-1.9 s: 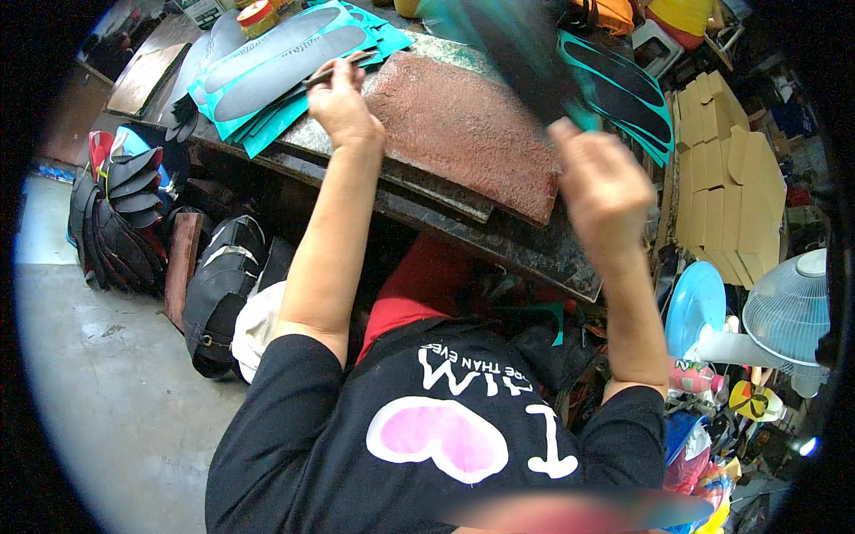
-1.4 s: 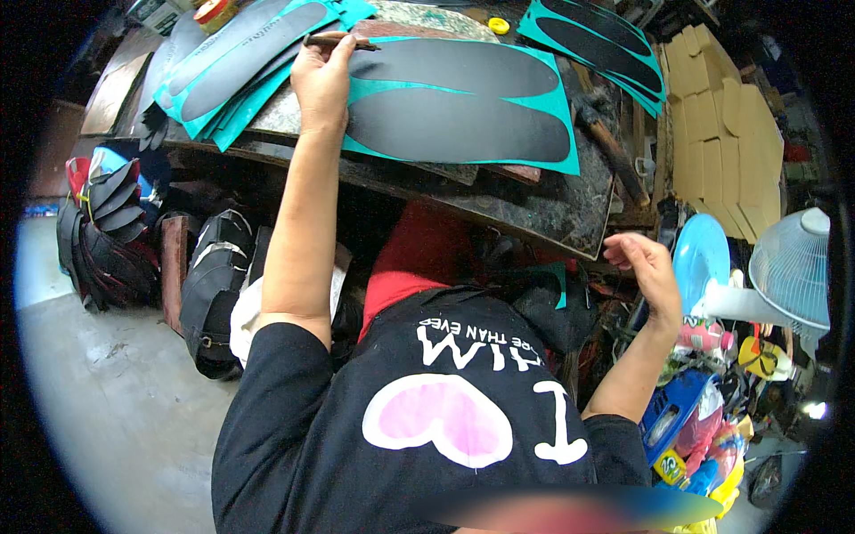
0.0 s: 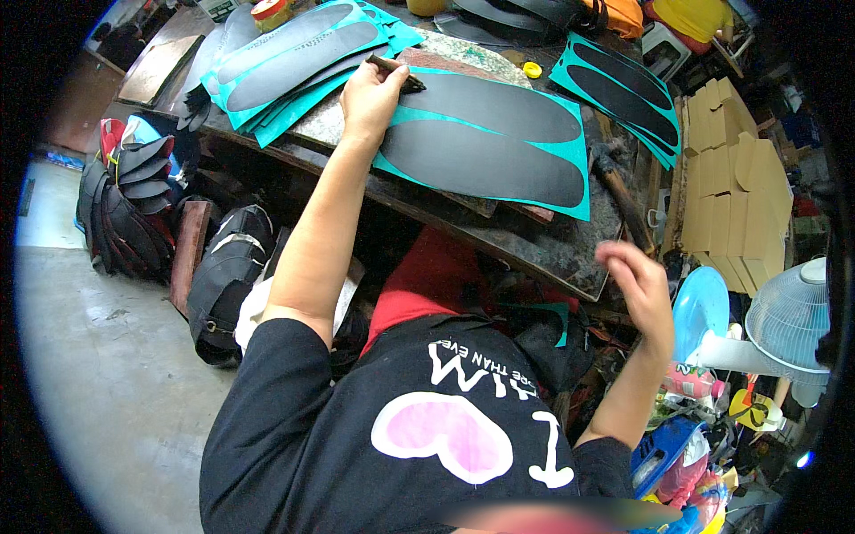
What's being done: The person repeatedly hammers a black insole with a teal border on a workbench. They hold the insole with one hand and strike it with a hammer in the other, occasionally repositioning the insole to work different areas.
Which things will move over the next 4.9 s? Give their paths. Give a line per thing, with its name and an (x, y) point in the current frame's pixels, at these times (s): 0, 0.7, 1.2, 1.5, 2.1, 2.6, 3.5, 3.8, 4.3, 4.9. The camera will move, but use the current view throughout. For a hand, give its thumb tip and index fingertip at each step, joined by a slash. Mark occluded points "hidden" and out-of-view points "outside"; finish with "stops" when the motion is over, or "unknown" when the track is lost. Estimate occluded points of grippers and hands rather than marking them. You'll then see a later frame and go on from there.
claw hammer with wooden handle: (613, 180) (613, 180) (613, 180) (613, 180) (635, 159) (647, 146) (538, 69) (564, 69) (569, 77) (582, 88)
metal hole punch: (397, 73) (413, 62) (536, 46) (538, 54) (438, 40) (441, 56) (478, 50) (456, 53) (456, 53) (465, 52)
left hand: (405, 69)/(399, 68) (422, 56)/(417, 55) (540, 59)/(538, 51) (543, 61)/(540, 54) (451, 37)/(448, 39) (454, 54)/(450, 54) (473, 59)/(469, 52) (466, 52)/(461, 55) (468, 50)/(465, 51) (477, 51)/(476, 53)
right hand: (608, 262)/(605, 252) (574, 193)/(574, 173) (534, 193)/(539, 161) (534, 193)/(539, 161) (576, 182)/(582, 145) (641, 170)/(644, 161) (551, 86)/(559, 61) (582, 93)/(591, 67) (578, 97)/(588, 74) (590, 107)/(600, 86)

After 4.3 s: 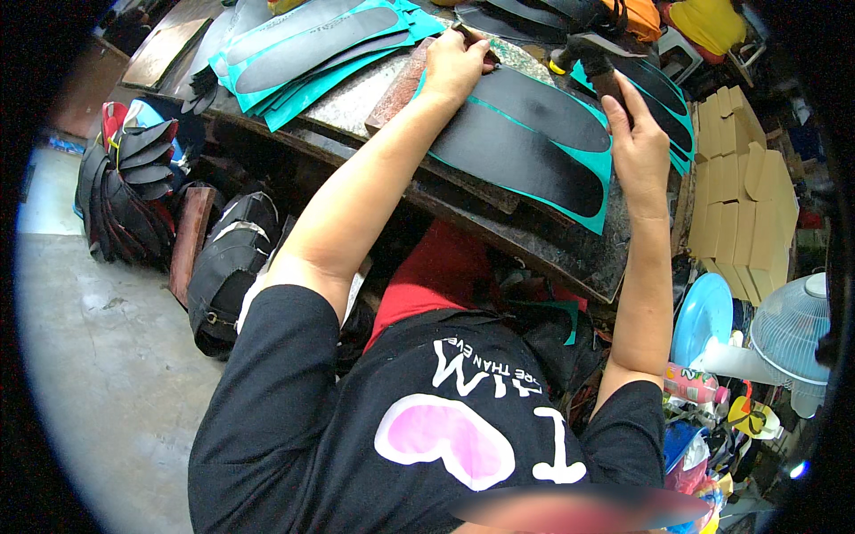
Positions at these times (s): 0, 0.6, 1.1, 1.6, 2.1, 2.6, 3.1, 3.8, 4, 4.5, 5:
claw hammer with wooden handle: (603, 76) (613, 88) (605, 90) (607, 85) (634, 70) (641, 165) (603, 164) (636, 181) (637, 181) (637, 179) (656, 177)
metal hole punch: (477, 44) (486, 44) (510, 46) (541, 60) (551, 64) (448, 20) (464, 22) (478, 53) (472, 27) (484, 19) (449, 20)
left hand: (490, 42)/(486, 43) (499, 44)/(497, 45) (518, 54)/(514, 48) (536, 68)/(528, 56) (547, 73)/(537, 65) (459, 18)/(456, 18) (470, 22)/(471, 22) (478, 30)/(477, 33) (486, 33)/(479, 33) (498, 32)/(491, 31) (465, 21)/(458, 21)
right hand: (603, 97)/(613, 74) (614, 107)/(624, 87) (605, 106)/(615, 84) (609, 98)/(621, 72) (633, 99)/(645, 74) (645, 175)/(627, 174) (608, 184)/(606, 178) (637, 195)/(652, 180) (638, 192)/(652, 178) (642, 189)/(656, 174) (655, 183)/(665, 173)

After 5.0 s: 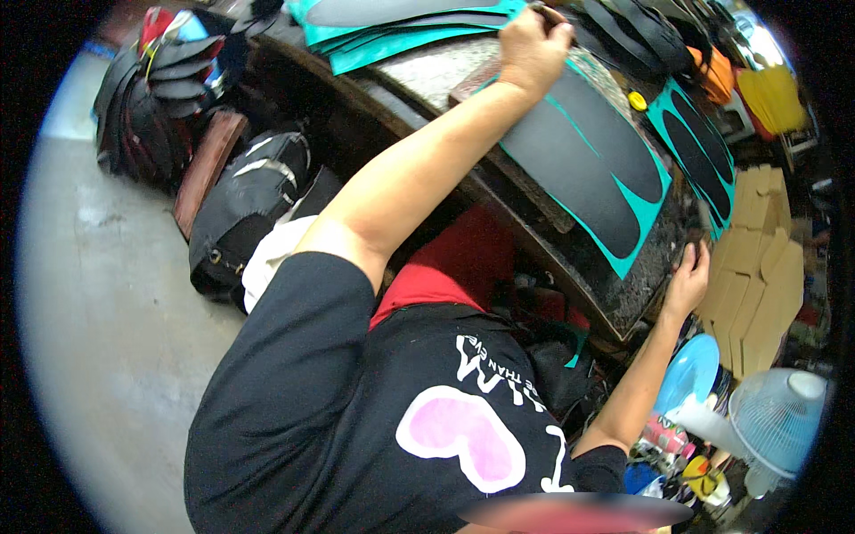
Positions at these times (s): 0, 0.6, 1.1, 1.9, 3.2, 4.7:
claw hammer with wooden handle: (695, 238) (667, 155) (664, 142) (664, 156) (762, 148) (687, 152)
metal hole punch: (553, 21) (567, 51) (573, 47) (558, 45) (586, 58) (588, 67)
left hand: (569, 28)/(561, 26) (578, 56)/(573, 53) (582, 54)/(573, 48) (574, 48)/(570, 47) (594, 70)/(586, 60) (603, 74)/(598, 69)
right hand: (690, 241)/(700, 235) (663, 170)/(673, 154) (660, 162)/(669, 144) (660, 171)/(667, 154) (735, 160)/(754, 134) (683, 163)/(692, 151)

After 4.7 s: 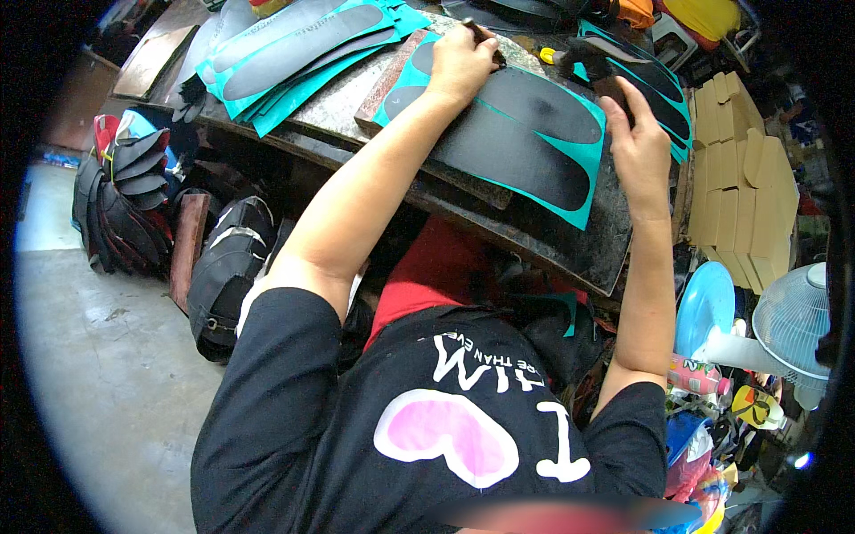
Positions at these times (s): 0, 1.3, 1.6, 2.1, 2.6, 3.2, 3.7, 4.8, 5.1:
claw hammer with wooden handle: (604, 83) (610, 68) (619, 81) (602, 77) (565, 58) (573, 65) (620, 46) (619, 102) (606, 91)
metal hole punch: (485, 43) (495, 57) (454, 3) (456, 38) (496, 39) (492, 38) (508, 44) (454, 21) (445, 34)
left hand: (501, 44)/(495, 41) (497, 47)/(499, 49) (464, 6)/(462, 7) (467, 36)/(463, 37) (488, 42)/(478, 37) (491, 42)/(483, 38) (505, 55)/(500, 49) (467, 23)/(465, 26) (455, 29)/(454, 30)
right hand: (602, 95)/(611, 80) (610, 85)/(607, 63) (620, 93)/(615, 74) (601, 95)/(600, 75) (572, 64)/(583, 41) (578, 80)/(593, 57) (606, 66)/(618, 38) (617, 115)/(625, 104) (606, 104)/(613, 88)

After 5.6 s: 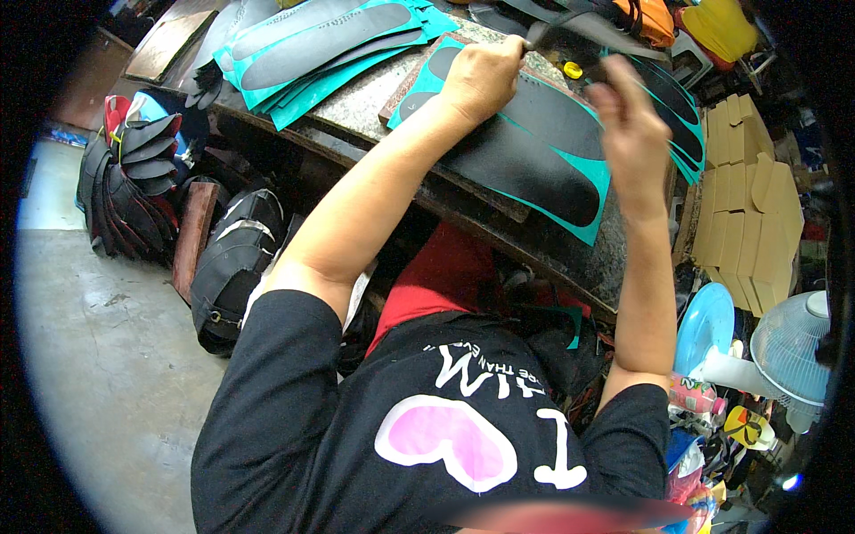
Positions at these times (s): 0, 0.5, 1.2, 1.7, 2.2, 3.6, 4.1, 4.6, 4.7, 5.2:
claw hammer with wooden handle: (601, 60) (681, 68) (601, 84) (626, 97) (614, 82) (595, 92) (635, 173) (633, 157) (640, 158) (658, 160)
metal hole punch: (524, 49) (518, 46) (535, 59) (484, 43) (484, 44) (492, 44) (432, 13) (405, 84) (404, 85) (573, 35)
reddish-brown cutting board: (489, 128) (489, 128) (489, 128) (489, 128) (489, 128) (489, 128) (489, 128) (496, 134) (500, 134) (508, 149)
left hand: (520, 63)/(510, 52) (520, 60)/(510, 46) (535, 71)/(529, 56) (496, 44)/(485, 42) (502, 42)/(494, 44) (503, 42)/(495, 39) (434, 11)/(434, 9) (414, 77)/(411, 74) (413, 80)/(409, 76) (584, 52)/(579, 43)
right hand: (598, 80)/(612, 53) (664, 84)/(678, 56) (603, 98)/(614, 75) (630, 112)/(638, 98) (615, 101)/(622, 86) (598, 106)/(612, 84) (604, 194)/(616, 183) (603, 176)/(616, 160) (610, 175)/(622, 160) (633, 168)/(642, 170)

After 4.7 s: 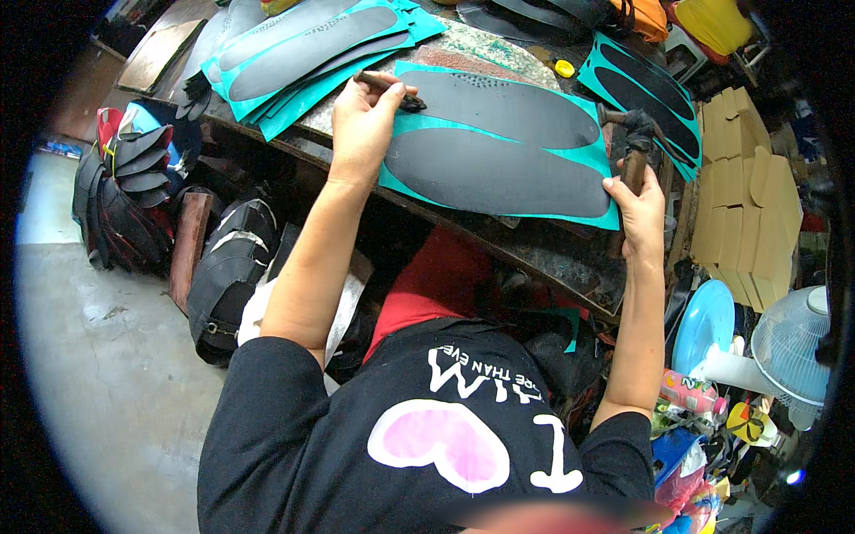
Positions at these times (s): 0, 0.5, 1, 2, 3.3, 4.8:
teal sheet with two black insoles: (497, 142) (499, 125) (499, 125) (480, 92) (487, 103) (487, 103)
claw hammer with wooden handle: (636, 158) (654, 158) (674, 200) (626, 167) (611, 121) (704, 146)
metal hole punch: (391, 91) (564, 33) (564, 20) (384, 54) (465, 65) (518, 80)
left hand: (400, 85)/(397, 81) (576, 50)/(571, 41) (578, 38)/(570, 31) (394, 53)/(392, 44) (479, 63)/(477, 62) (530, 94)/(521, 80)
right hand: (605, 175)/(617, 160) (628, 168)/(638, 169) (650, 206)/(656, 207) (603, 187)/(611, 175) (605, 144)/(622, 117) (666, 165)/(701, 130)

